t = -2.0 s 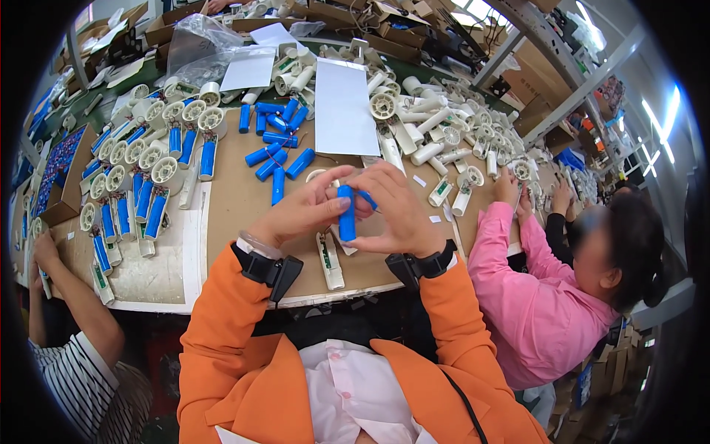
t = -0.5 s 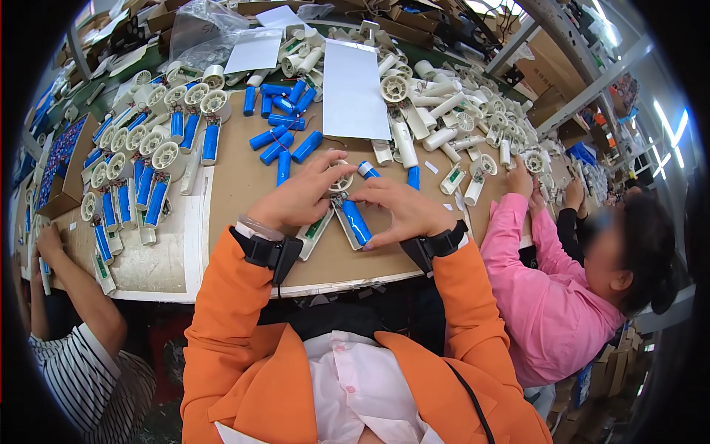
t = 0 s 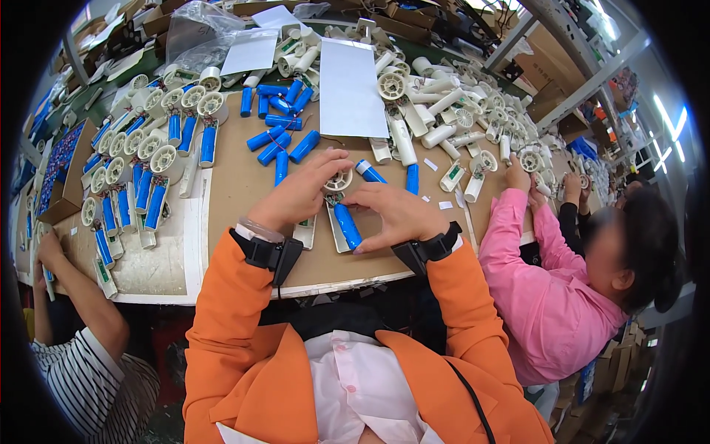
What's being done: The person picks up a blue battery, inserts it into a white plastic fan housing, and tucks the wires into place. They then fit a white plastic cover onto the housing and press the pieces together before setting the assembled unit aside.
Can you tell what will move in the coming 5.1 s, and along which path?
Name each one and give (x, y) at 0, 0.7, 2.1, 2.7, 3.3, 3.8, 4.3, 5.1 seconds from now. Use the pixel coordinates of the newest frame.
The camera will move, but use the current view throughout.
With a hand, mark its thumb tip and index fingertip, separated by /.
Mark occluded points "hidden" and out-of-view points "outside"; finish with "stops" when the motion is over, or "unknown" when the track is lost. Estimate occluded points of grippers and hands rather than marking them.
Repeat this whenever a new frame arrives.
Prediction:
blue cylindrical battery: (347, 226) (340, 225) (344, 241) stops
left hand: (314, 189)/(352, 166) (315, 188)/(349, 163) (339, 219)/(354, 174) (343, 216)/(354, 172) (335, 215)/(354, 174) (339, 220)/(355, 174) stops
right hand: (361, 248)/(345, 202) (354, 245)/(340, 202) (337, 228)/(354, 230) (339, 237)/(348, 228) (360, 223)/(361, 212) (360, 209)/(357, 205) stops

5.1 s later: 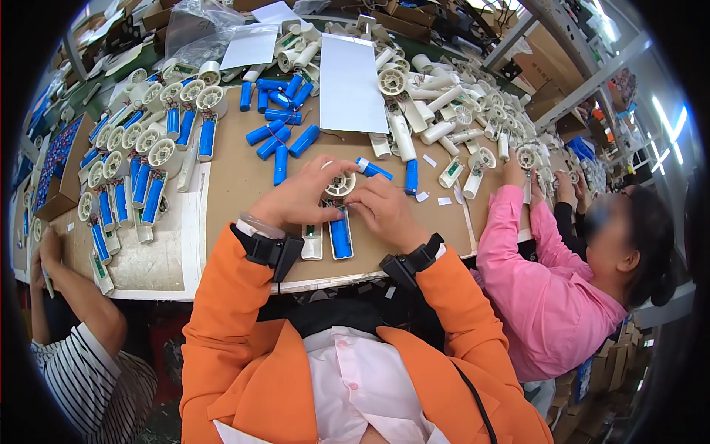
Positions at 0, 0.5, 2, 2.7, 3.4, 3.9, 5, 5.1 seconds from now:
blue cylindrical battery: (339, 235) (340, 237) (189, 266) (154, 238) stops
white plastic fan housing: (338, 205) (339, 207) (195, 217) (163, 208) stops
white paper sheet: (351, 84) (351, 84) (351, 84) (351, 84) (350, 80) (428, 69) (420, 63) (420, 63)
white plastic fan housing: hidden hidden hidden hidden hidden hidden (399, 117) (378, 131)
white cover with green circuit board: hidden hidden hidden hidden hidden hidden (370, 146) (349, 163)
left hand: (339, 216)/(355, 169) (339, 218)/(356, 170) (195, 220)/(202, 174) (259, 165)/(251, 124) (280, 124)/(269, 100) (283, 126)/(267, 101) (303, 141)/(297, 120) (313, 149)/(309, 132)
right hand: (354, 206)/(352, 202) (353, 212)/(349, 205) (344, 251)/(349, 237) (344, 242)/(349, 228) (344, 117)/(342, 112) (448, 91)/(439, 86) (375, 160)/(365, 139) (358, 175)/(347, 151)

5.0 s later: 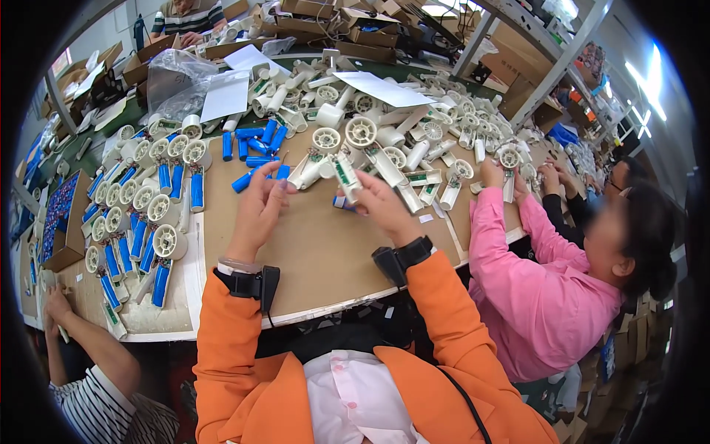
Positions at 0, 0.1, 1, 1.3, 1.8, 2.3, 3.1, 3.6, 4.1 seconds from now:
blue cylindrical battery: (345, 203) (345, 203) (345, 203) (345, 203) (362, 207) (361, 207) (361, 207) (360, 205) (316, 228)
white plastic fan housing: (369, 147) (351, 163) (303, 210) (298, 214) (308, 219) (312, 217) (320, 215) stops
white cover with green circuit board: (347, 178) (330, 197) (311, 255) (311, 255) (311, 255) (342, 251) (311, 271) (292, 232) hidden
left hand: (282, 184)/(275, 164) (293, 190)/(289, 173) (289, 223)/(289, 202) (288, 227)/(285, 209) (300, 228)/(292, 202) (309, 221)/(288, 194) (316, 245)/(300, 183) (294, 230)/(298, 181) (311, 211)/(319, 213)
right hand: (353, 191)/(341, 172) (339, 208)/(326, 186) (365, 183)/(372, 171) (354, 193)/(359, 182) (359, 218)/(369, 200) (329, 249)/(335, 229) (334, 254)/(329, 238) (361, 212)/(361, 197) (333, 222)/(326, 208)

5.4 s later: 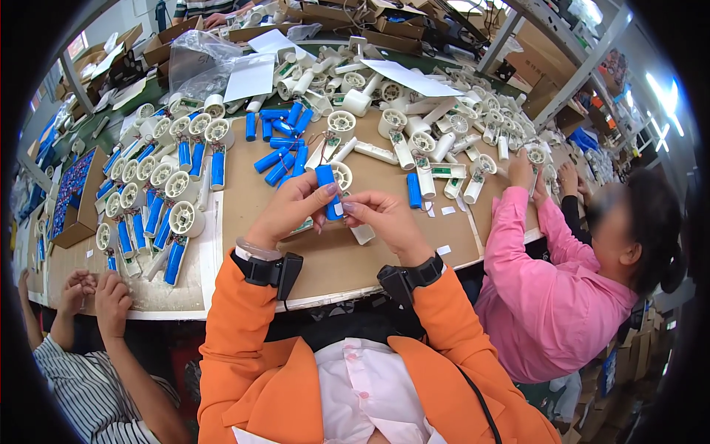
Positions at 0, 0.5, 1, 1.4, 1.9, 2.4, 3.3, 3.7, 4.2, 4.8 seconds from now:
blue cylindrical battery: (330, 192) (325, 187) (329, 191) (326, 189) (327, 189) (327, 189) (329, 190) (331, 193) (338, 207) (339, 222)
left hand: (334, 184)/(333, 194) (335, 180)/(334, 185) (338, 183)/(335, 187) (337, 183)/(333, 188) (339, 186)/(333, 192) (338, 184)/(334, 190) (339, 187)/(336, 191) (333, 183)/(336, 171) (337, 202)/(342, 166) (338, 210)/(350, 168)
right hand: (347, 206)/(339, 201) (348, 209)/(345, 203) (351, 206)/(349, 201) (349, 210)/(348, 204) (350, 209)/(351, 206) (350, 211)/(350, 207) (358, 203)/(357, 200) (364, 211)/(363, 207) (361, 263)/(356, 226) (345, 255)/(346, 189)

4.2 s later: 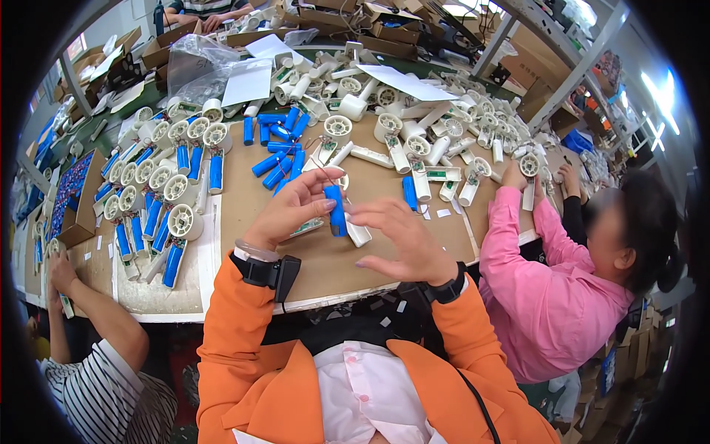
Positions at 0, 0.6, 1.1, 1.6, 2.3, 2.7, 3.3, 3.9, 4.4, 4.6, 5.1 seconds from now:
blue cylindrical battery: (335, 210) (339, 225) (362, 229) (354, 236) (353, 235) (347, 241) stops
white plastic fan housing: (347, 203) (347, 203) (338, 205) (335, 211) (336, 215) stops
left hand: (334, 205)/(339, 170) (335, 212)/(347, 172) (331, 201)/(335, 168) (336, 224)/(340, 183) (333, 218)/(323, 190) (332, 216)/(325, 190) (332, 214)/(324, 190) (344, 226)/(325, 179) stops
right hand: (358, 265)/(353, 228) (342, 257)/(343, 192) (365, 250)/(355, 213) (360, 257)/(351, 215) (362, 256)/(350, 211) (359, 262)/(341, 219) (357, 262)/(342, 219) (354, 261)/(343, 219) (343, 243)/(345, 211) (347, 241)/(351, 211) (365, 220)/(365, 213)

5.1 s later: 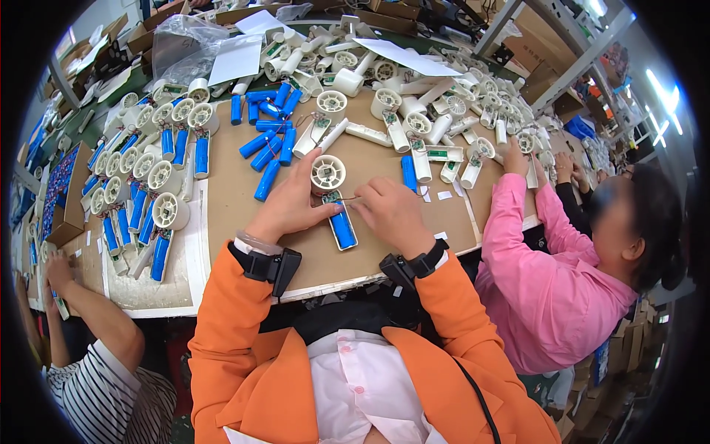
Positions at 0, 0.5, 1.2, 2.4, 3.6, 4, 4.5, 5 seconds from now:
blue cylindrical battery: (343, 226) (342, 228) (342, 230) (340, 232) (339, 231) (340, 231) (317, 250) hidden
white plastic fan housing: (333, 198) (333, 199) (335, 200) (334, 201) (332, 200) (334, 201) (324, 215) (199, 223)
left hand: (340, 211)/(320, 153) (340, 212)/(320, 153) (340, 215)/(325, 157) (339, 217)/(325, 158) (339, 214)/(323, 155) (338, 216)/(325, 156) (335, 227)/(330, 171) (199, 233)/(191, 191)
right hand: (360, 202)/(361, 195) (355, 200)/(354, 196) (353, 199)/(350, 193) (352, 206)/(347, 200) (346, 202)/(345, 195) (371, 179)/(369, 169) (367, 178)/(368, 171) (358, 182)/(358, 176)

